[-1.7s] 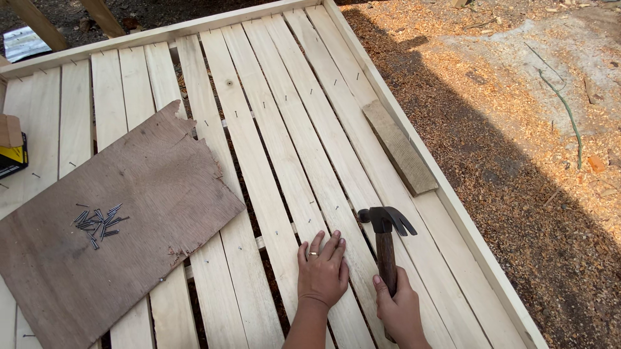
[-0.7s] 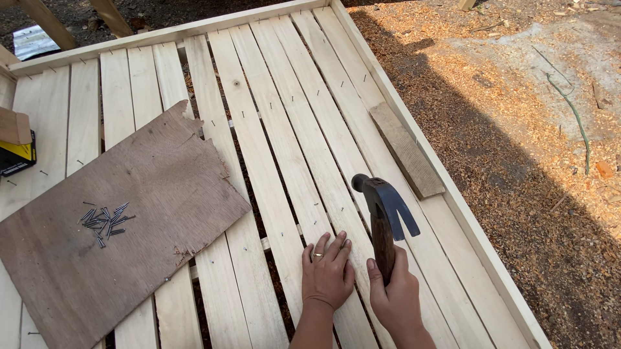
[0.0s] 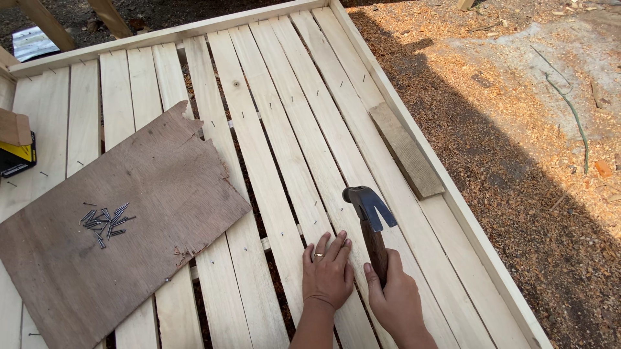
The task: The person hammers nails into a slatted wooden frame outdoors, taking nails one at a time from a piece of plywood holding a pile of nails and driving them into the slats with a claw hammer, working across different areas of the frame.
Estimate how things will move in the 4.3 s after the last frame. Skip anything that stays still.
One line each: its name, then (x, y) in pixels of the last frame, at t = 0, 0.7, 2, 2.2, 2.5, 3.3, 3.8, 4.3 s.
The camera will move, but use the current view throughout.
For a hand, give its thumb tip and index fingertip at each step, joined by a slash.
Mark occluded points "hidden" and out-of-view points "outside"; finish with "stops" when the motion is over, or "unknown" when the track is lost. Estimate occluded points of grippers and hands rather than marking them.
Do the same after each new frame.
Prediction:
claw hammer: (374, 240) (362, 232) (230, 205) (239, 202) (269, 205) (398, 230) (415, 243) (412, 243)
steel nail: hidden hidden hidden hidden (145, 208) (348, 203) (362, 206) (361, 205)
left hand: (347, 264)/(348, 242) (347, 260)/(347, 242) (156, 213)/(155, 208) (157, 204)/(149, 200) (154, 208)/(149, 204) (347, 203)/(343, 204) (357, 202)/(354, 205) (354, 201)/(351, 204)
right hand: (367, 262)/(379, 254) (354, 260)/(361, 258) (226, 231)/(238, 229) (234, 229)/(245, 227) (263, 228)/(273, 227) (388, 246)/(390, 252) (404, 254)/(399, 263) (400, 255)/(397, 265)

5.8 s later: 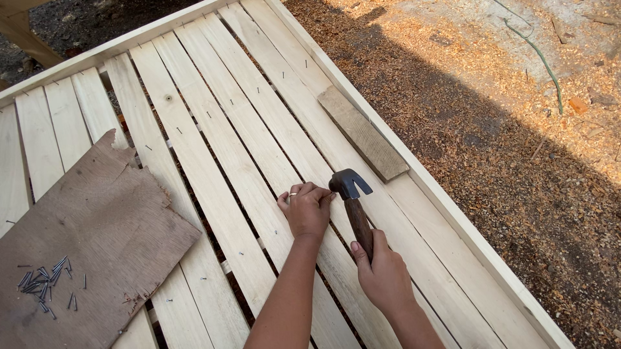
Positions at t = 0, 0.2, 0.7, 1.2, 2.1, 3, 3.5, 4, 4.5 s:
claw hammer: (358, 217) (367, 219) (384, 216) (356, 214) (386, 220) (376, 217) (347, 243) (351, 252) (351, 252)
left hand: (331, 196)/(330, 198) (332, 196)/(328, 194) (355, 245)/(341, 216) (357, 242)/(342, 214) (357, 238)/(346, 210) (341, 238)/(338, 210) (304, 246)/(295, 219) (307, 253)/(296, 223) (310, 251)/(298, 222)
right hand: (356, 243)/(369, 242) (362, 244)/(372, 243) (375, 240)/(385, 244) (357, 239)/(368, 231) (377, 238)/(382, 248) (371, 248)/(384, 242) (361, 251)/(372, 241) (367, 178)/(379, 160) (368, 168)/(398, 148)

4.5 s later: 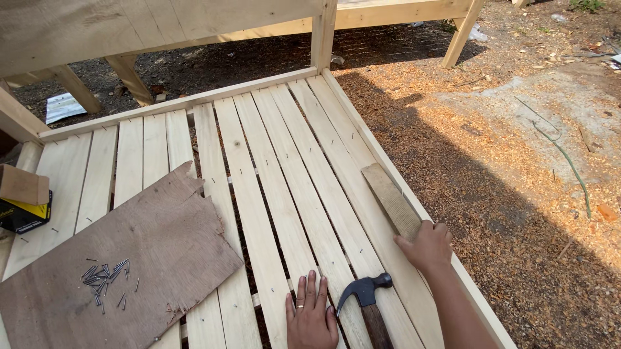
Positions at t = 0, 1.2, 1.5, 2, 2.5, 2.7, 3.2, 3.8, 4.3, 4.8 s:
claw hammer: (372, 315) (372, 315) (372, 315) (372, 315) (374, 306) (374, 296) (249, 247) (247, 259) (374, 263) (409, 294)
short wooden block: (394, 204) (295, 223) stops
steel nail: hidden hidden hidden hidden hidden hidden hidden hidden (295, 227) (367, 233)
left hand: (329, 310)/(322, 278) (323, 315)/(323, 283) (378, 300)/(381, 283) (387, 297)/(383, 276) (360, 277)/(367, 261) (330, 276)/(335, 258) (184, 258)/(178, 250) (171, 268)/(164, 266) (293, 226)/(293, 222) (359, 234)/(357, 231)
right hand: (395, 239)/(425, 226) (396, 273)/(395, 256) (394, 272)/(394, 254) (394, 276)/(397, 256) (374, 308)/(392, 304) (365, 307)/(388, 299) (252, 255)/(266, 253) (250, 269)/(261, 271) (365, 266)/(369, 277) (392, 296)/(402, 303)

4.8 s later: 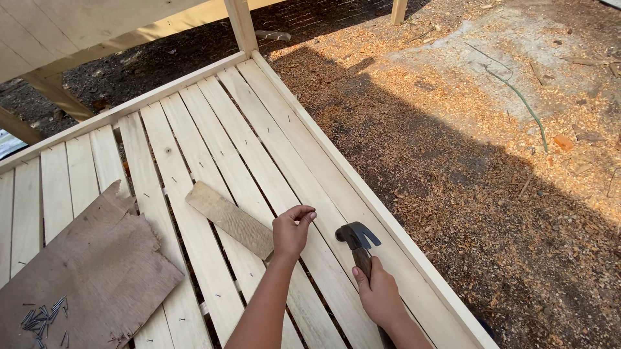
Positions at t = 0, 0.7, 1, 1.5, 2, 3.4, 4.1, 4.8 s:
claw hammer: (363, 262) (379, 245) (394, 239) (384, 234) (350, 233) (352, 234) (346, 236) (330, 242)
steel nail: (313, 211) (328, 219) (329, 220) (331, 223) (331, 226) (329, 214) stops
left hand: (313, 213)/(313, 210) (328, 221)/(325, 219) (327, 221)/(325, 220) (332, 224)/(328, 223) (332, 227)/(328, 227) (344, 258)/(339, 238) (346, 259)/(341, 240) (338, 252)/(338, 236)
right hand: (354, 266)/(366, 270) (370, 251)/(370, 263) (387, 242)/(381, 254) (372, 241)/(371, 249) (344, 250)/(357, 256) (355, 247)/(365, 231) (353, 250)/(363, 237) (351, 249)/(361, 238)

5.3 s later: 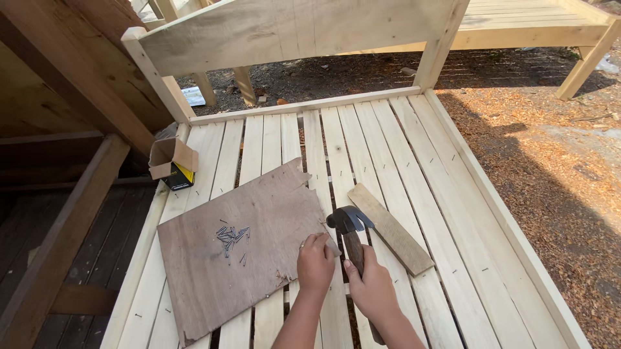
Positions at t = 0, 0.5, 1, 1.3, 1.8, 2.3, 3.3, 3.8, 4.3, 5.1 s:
claw hammer: (353, 247) (299, 255) (332, 256) (394, 273) (505, 340) outside outside (536, 343) stops
steel nail: hidden hidden (262, 243) (354, 236) (446, 275) (467, 261) (472, 262) (479, 272) (459, 265) (481, 272)
left hand: (324, 248)/(328, 235) (254, 259)/(250, 254) (263, 244)/(262, 240) (354, 238)/(353, 232) (447, 274)/(443, 273) (467, 261)/(462, 262) (472, 263)/(470, 266) (481, 274)/(477, 272) (459, 266)/(456, 263) (481, 272)/(479, 271)
right hand: (348, 262)/(358, 252) (292, 264)/(302, 255) (324, 270)/(333, 262) (387, 285)/(394, 277) outside outside (542, 347)/outside (524, 343)/(524, 345) stops

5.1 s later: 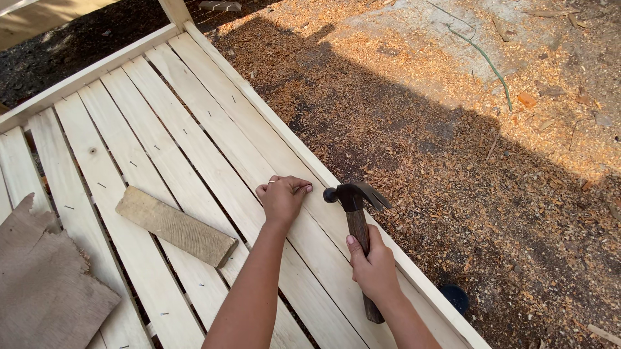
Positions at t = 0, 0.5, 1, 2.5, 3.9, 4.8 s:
claw hammer: (358, 230) (370, 225) (345, 214) (349, 205) (343, 208) (340, 212)
left hand: (310, 188)/(309, 187) (313, 191)/(312, 191) (313, 191)/(311, 190) (327, 228)/(323, 215) stops
right hand: (348, 237)/(354, 234) (360, 244)/(371, 226) (335, 230)/(346, 210) (339, 228)/(355, 206) (343, 234)/(358, 219) (342, 238)/(356, 225)

